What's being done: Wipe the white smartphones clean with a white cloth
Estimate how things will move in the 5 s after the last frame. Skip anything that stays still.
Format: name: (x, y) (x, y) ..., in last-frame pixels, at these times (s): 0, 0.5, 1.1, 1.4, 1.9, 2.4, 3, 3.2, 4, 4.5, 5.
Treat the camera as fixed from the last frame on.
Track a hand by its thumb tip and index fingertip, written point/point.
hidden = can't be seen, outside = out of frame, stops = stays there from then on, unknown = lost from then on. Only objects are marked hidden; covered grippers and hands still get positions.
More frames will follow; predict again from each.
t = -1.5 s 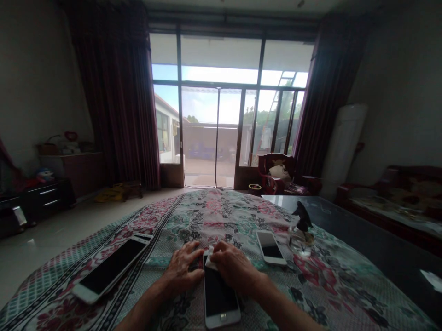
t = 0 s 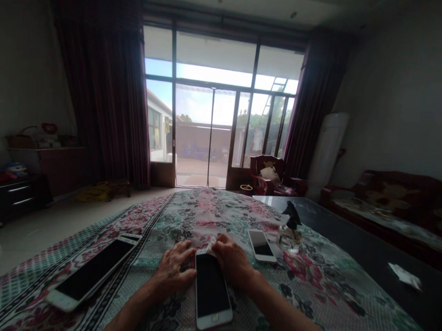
white smartphone: (211, 287) (213, 284) (212, 284) (212, 285) (208, 279) (209, 275) (211, 283) (211, 285) (213, 283) (216, 284) (217, 283)
white cloth: (212, 246) (214, 257) (210, 264) (209, 246) (207, 263) (205, 296) (199, 255) (198, 254) (209, 307) (209, 257) (217, 278)
left hand: (192, 271)/(197, 252) (192, 271)/(197, 252) (192, 269)/(197, 250) (191, 268)/(197, 251) (193, 269)/(198, 251) (194, 270)/(196, 250) (193, 272)/(198, 252) (194, 274)/(197, 252) (197, 285)/(199, 251) (199, 285)/(199, 251) (205, 287)/(202, 256)
right hand: (216, 250)/(213, 255) (219, 260)/(216, 269) (215, 266)/(213, 273) (210, 250)/(208, 254) (210, 266)/(207, 271) (209, 304)/(204, 312) (203, 255)/(199, 260) (201, 254)/(195, 256) (218, 311)/(208, 320) (214, 258)/(206, 260) (221, 302)/(217, 291)

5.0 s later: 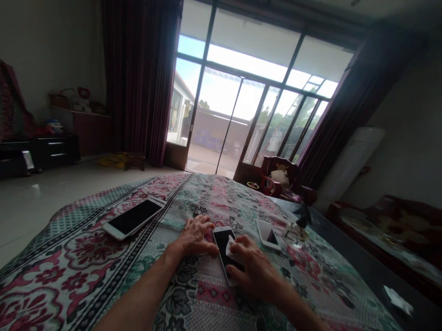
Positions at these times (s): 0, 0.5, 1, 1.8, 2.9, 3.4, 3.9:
white smartphone: (229, 252) (225, 251) (227, 253) (221, 252) (216, 242) (218, 239) (218, 231)
white cloth: (231, 247) (225, 250) (236, 251) (242, 245) (243, 241) (245, 235) (242, 238)
left hand: (217, 253)/(216, 229) (215, 260)/(223, 226) (218, 266)/(226, 236) (230, 271)/(236, 243) (226, 254)/(227, 233) (229, 250)/(229, 231) (228, 241)/(231, 224)
right hand: (233, 265)/(229, 257) (235, 278)/(225, 256) (243, 259)/(237, 259) (245, 247)/(241, 244) (250, 249)/(244, 241) (248, 235)/(243, 234) (243, 239)/(239, 237)

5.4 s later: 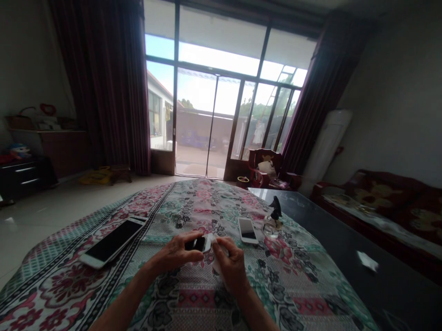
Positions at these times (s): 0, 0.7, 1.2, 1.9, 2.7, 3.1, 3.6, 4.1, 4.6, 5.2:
white smartphone: (191, 245) (194, 248) (190, 241) (189, 243) (189, 241) (190, 242) (194, 251) (198, 260) (190, 257) (188, 260)
white cloth: (212, 246) (216, 252) (211, 250) (213, 241) (211, 237) (215, 236) (219, 238) (215, 241) (203, 258) (216, 259)
left hand: (202, 257)/(206, 234) (206, 261)/(210, 239) (203, 254)/(204, 230) (196, 254)/(205, 237) (197, 252)/(205, 235) (198, 252)/(205, 237) (204, 269)/(208, 244) (198, 273)/(207, 242) (183, 234)/(183, 228) (197, 260)/(193, 229)
right hand: (215, 243)/(210, 243) (218, 241)/(214, 242) (211, 245)/(207, 246) (217, 241)/(214, 239) (213, 244)/(208, 241) (215, 238)/(211, 237) (221, 236)/(217, 235) (218, 239)/(215, 240) (204, 258)/(201, 260) (215, 247)/(212, 248)

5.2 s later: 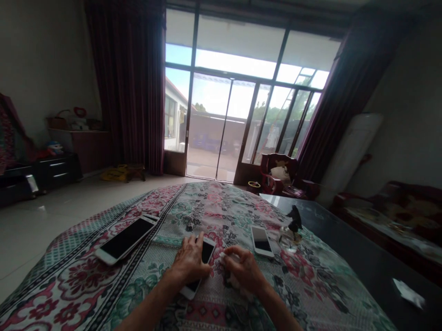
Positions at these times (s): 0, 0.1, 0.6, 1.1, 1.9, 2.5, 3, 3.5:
white smartphone: (198, 267) (194, 263) (187, 252) (184, 255) (199, 259) stops
white cloth: (227, 269) (228, 270) (238, 274) (240, 277) (241, 284) (225, 281) (195, 258) (203, 255)
left hand: (206, 267)/(203, 234) (198, 268)/(202, 232) (178, 266)/(204, 232) (193, 247)/(189, 226) (183, 251)/(198, 234) stops
right hand: (226, 256)/(222, 257) (226, 255)/(223, 256) (227, 256)/(223, 254) (227, 255)/(223, 255) (228, 263)/(228, 264) (225, 265)/(218, 263) (198, 247)/(196, 253) (210, 239)/(209, 245)

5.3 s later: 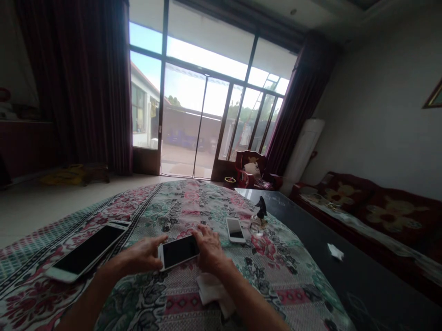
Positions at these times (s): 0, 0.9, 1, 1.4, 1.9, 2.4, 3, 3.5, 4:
white smartphone: (180, 251) (200, 247) (202, 247) (206, 246) (221, 236) (234, 228) stops
right hand: (200, 260)/(192, 234) (198, 263)/(207, 237) stops

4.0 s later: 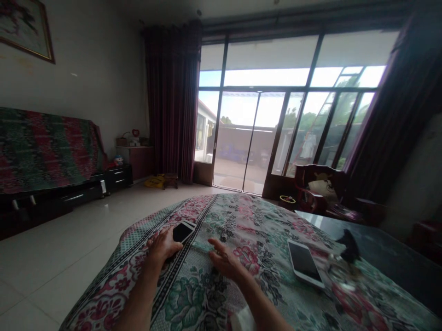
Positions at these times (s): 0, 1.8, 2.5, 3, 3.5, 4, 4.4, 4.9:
white cloth: (243, 320) (243, 320) outside (248, 293) (261, 292) (262, 292) (261, 268) (261, 268)
white smartphone: (175, 238) (241, 260) stops
left hand: (178, 243)/(176, 230) (232, 258)/(237, 244) (230, 253)/(231, 243) (233, 257)/(233, 244) (253, 279)/(236, 244) (253, 286)/(236, 248) stops
right hand: (214, 256)/(207, 244) (259, 245)/(254, 239) outside/(240, 306) (261, 307)/(247, 295) (258, 255)/(254, 253) (257, 257)/(253, 257) (259, 243)/(254, 241) (255, 242)/(250, 242)

